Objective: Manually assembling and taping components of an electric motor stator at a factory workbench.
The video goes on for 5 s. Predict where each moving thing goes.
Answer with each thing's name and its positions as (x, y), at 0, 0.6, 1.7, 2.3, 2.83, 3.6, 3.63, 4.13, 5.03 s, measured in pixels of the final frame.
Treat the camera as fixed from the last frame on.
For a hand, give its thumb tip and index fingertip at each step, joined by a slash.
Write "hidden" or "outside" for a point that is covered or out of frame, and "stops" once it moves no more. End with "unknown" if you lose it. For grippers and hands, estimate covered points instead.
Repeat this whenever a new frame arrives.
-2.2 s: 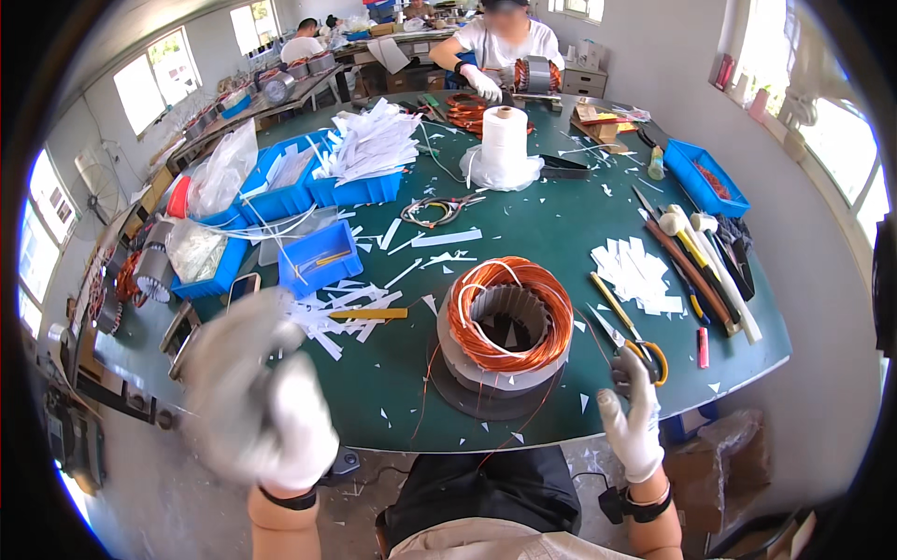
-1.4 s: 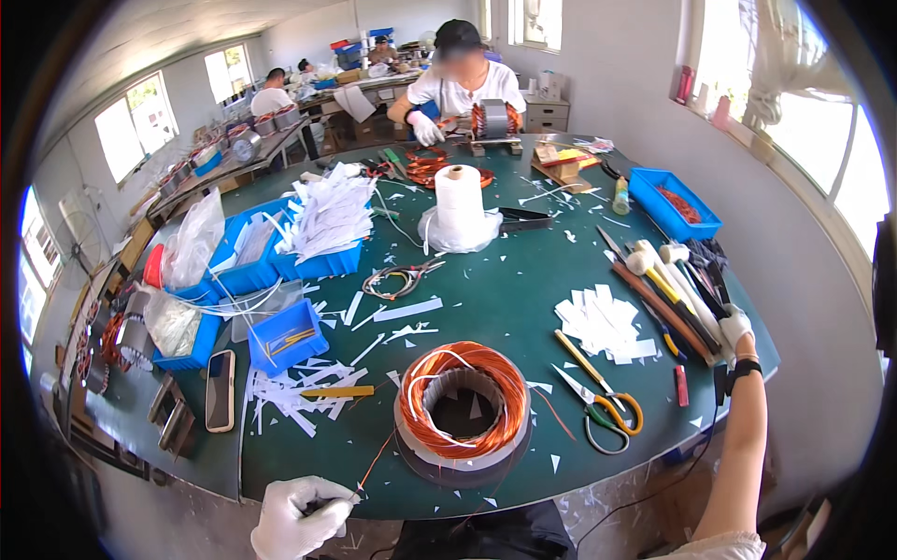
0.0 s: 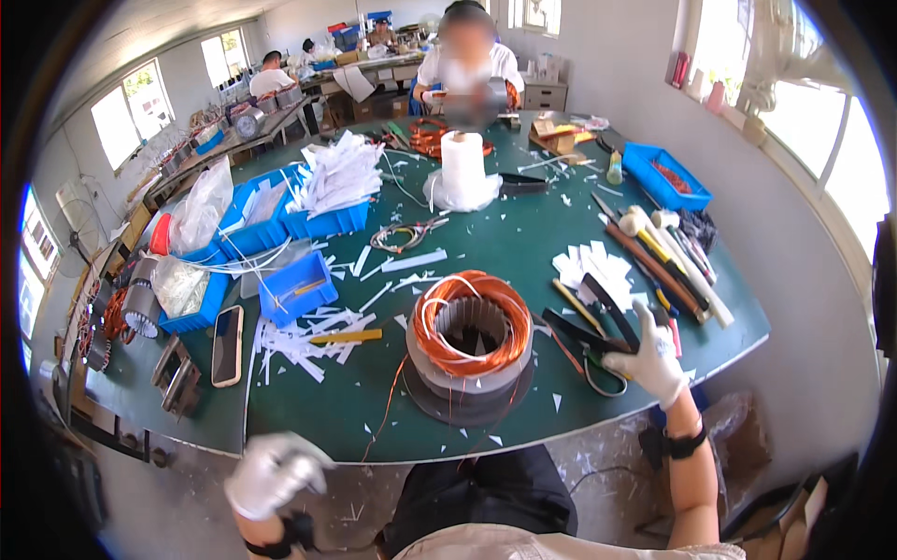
black U-shaped metal wire scraper: (596, 325) (646, 376) (602, 447) (605, 436) (575, 430) (587, 399) (587, 400) (575, 410) (561, 440)
left hand: (313, 445)/(319, 451) (546, 342)/(551, 331) (549, 387)/(549, 386) (553, 388)/(554, 386) (554, 381)/(550, 378) (558, 376)/(551, 374) (557, 374)/(549, 372) (558, 380)/(554, 378) (561, 378)/(555, 377)
right hand: (609, 361)/(641, 308) (641, 386)/(650, 344) (574, 426)/(545, 418) (578, 423)/(551, 418) (572, 412)/(548, 406) (560, 414)/(582, 391) (559, 414)/(581, 390) (563, 428)/(583, 406) (578, 411)/(556, 409)

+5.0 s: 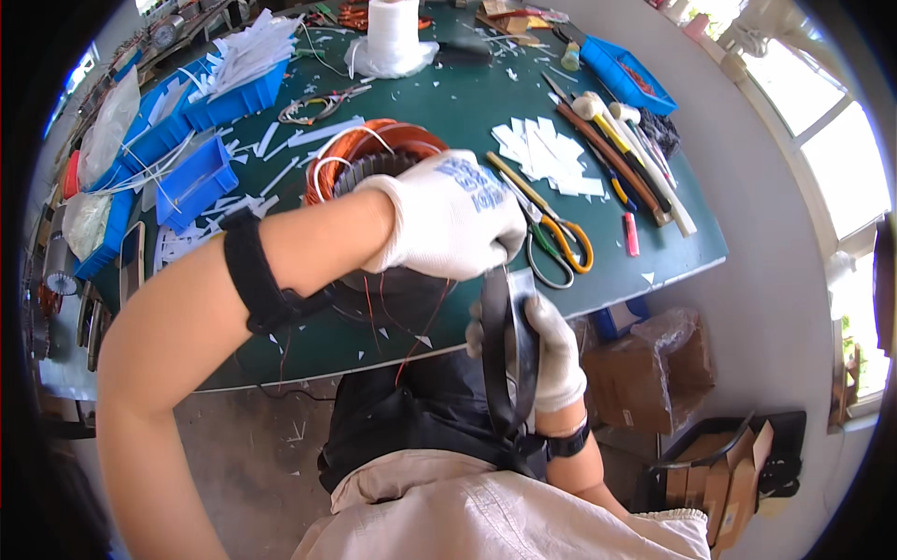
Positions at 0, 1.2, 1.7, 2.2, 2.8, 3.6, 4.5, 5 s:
black U-shaped metal wire scraper: (510, 350) (522, 310) (510, 353) (529, 308) (510, 336) (552, 398) (545, 265) (495, 320)
left hand: (498, 258)/(489, 258) (495, 249)/(486, 248) (497, 252)/(490, 250) (494, 251)/(485, 247) (499, 248)/(492, 246) (409, 63)/(421, 66) (466, 229)/(472, 226) (463, 237)/(470, 230)
right hand: (523, 302)/(492, 298) (495, 311)/(527, 277) (522, 302)/(488, 296) (505, 308)/(526, 282) (524, 292)/(494, 283) (578, 377)/(537, 343) (488, 287)/(524, 250) (496, 294)/(486, 271)

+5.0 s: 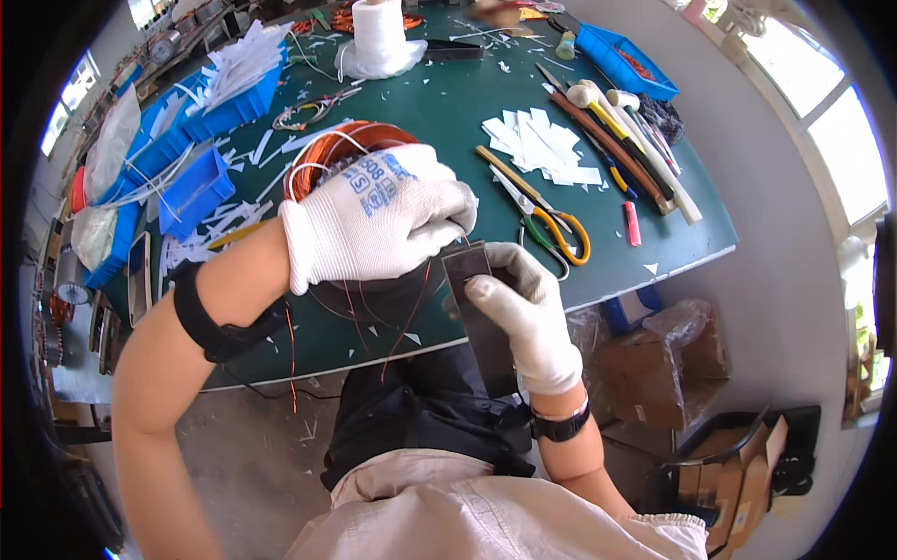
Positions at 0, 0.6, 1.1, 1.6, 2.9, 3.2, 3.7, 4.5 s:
black U-shaped metal wire scraper: (481, 316) (512, 300) (500, 333) (497, 353) (510, 370) (474, 328) stops
left hand: (445, 234)/(452, 227) (460, 244)/(467, 237) (455, 243)/(461, 236) (456, 243)/(462, 242) (453, 240)/(461, 237) (444, 251)/(454, 245) (443, 247)/(447, 244) (446, 240)/(448, 238)
right hand: (479, 291)/(472, 268) (481, 308)/(508, 268) (482, 309)/(490, 276) (493, 311)/(473, 298) (534, 344)/(505, 308) (482, 287)/(458, 271) (486, 283)/(455, 276) (475, 283)/(461, 269)

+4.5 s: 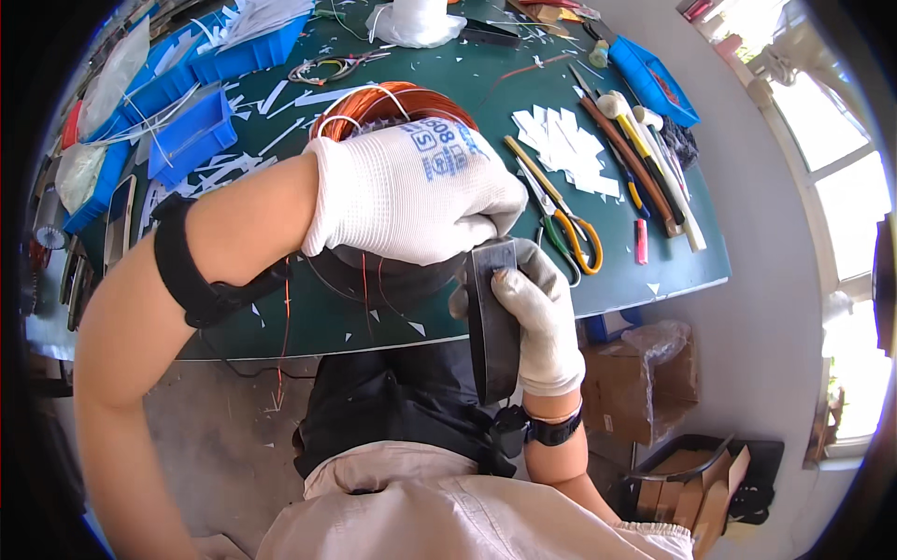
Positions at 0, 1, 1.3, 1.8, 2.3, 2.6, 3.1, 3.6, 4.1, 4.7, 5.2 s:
black U-shaped metal wire scraper: (493, 322) (521, 278) (514, 276) (510, 293) (489, 327) (490, 334) (527, 274) (514, 273) (516, 275) (495, 317) (495, 337)
left hand: (474, 228)/(475, 226) (476, 231)/(475, 225) (475, 234)/(476, 230) (478, 231)/(475, 226) (475, 241)/(476, 236) (474, 238)/(473, 234) (483, 236)/(476, 231) (486, 236)/(481, 230) (489, 238)/(483, 230) (485, 240)/(480, 233) (482, 242)/(481, 237)
right hand: (497, 278)/(478, 260) (486, 285)/(521, 249) (480, 288)/(514, 252) (487, 288)/(512, 255) (521, 287)/(473, 272) (503, 294)/(475, 278) (483, 296)/(515, 262) (484, 282)/(516, 257) (481, 282)/(513, 255) (487, 284)/(496, 260) (518, 281)/(476, 276)

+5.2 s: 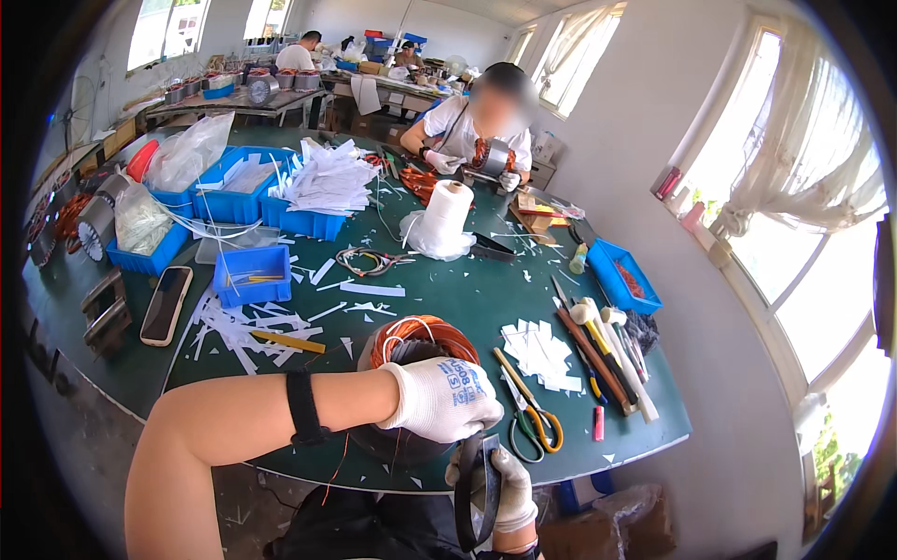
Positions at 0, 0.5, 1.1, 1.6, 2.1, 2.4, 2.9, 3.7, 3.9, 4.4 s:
black U-shaped metal wire scraper: (478, 491) (476, 487) (477, 491) (477, 495) (482, 478) (486, 468) (500, 453) (500, 462) (497, 463) (472, 472)
right hand: (498, 454)/(468, 449) (499, 448)/(465, 444) (500, 455)/(467, 448) (500, 459)/(466, 456) (476, 459)/(484, 442) (470, 457)/(492, 441) (473, 461)/(500, 440) (470, 467)/(496, 444) (466, 465)/(489, 443) (472, 460)/(464, 445)

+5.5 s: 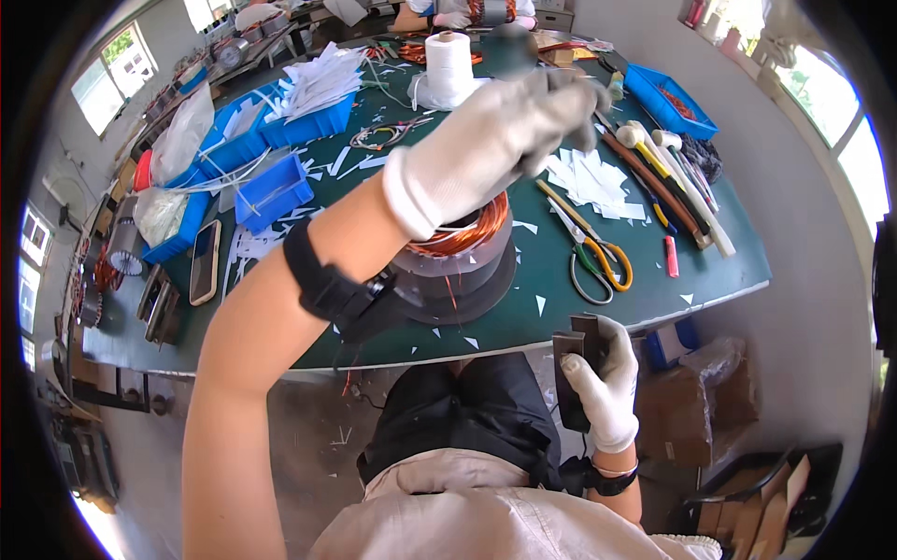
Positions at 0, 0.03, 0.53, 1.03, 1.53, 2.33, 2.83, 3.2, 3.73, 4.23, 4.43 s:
black U-shaped metal wire scraper: (576, 370) (580, 370) (569, 370) (548, 390) (537, 398) (538, 392) (526, 381) (556, 397) (576, 361) (558, 341) (556, 329)
left hand: (586, 106)/(602, 118) (585, 69)/(607, 88) (467, 308)/(469, 300) (500, 328)/(519, 320) (501, 336)/(508, 330) (483, 333)/(506, 331) (479, 331)/(501, 325) (480, 335)/(506, 331) (502, 323)/(524, 314) (512, 313)/(532, 305) (512, 312)/(531, 302)
right hand: (568, 359)/(586, 323) (568, 362)/(587, 324) (554, 371)/(580, 326) (544, 354)/(526, 338) (531, 362)/(519, 357) (535, 356)/(510, 354) (527, 351)/(501, 347) (540, 361)/(513, 358) (544, 359)/(561, 331) (539, 349)/(556, 320) (536, 340)/(557, 311)

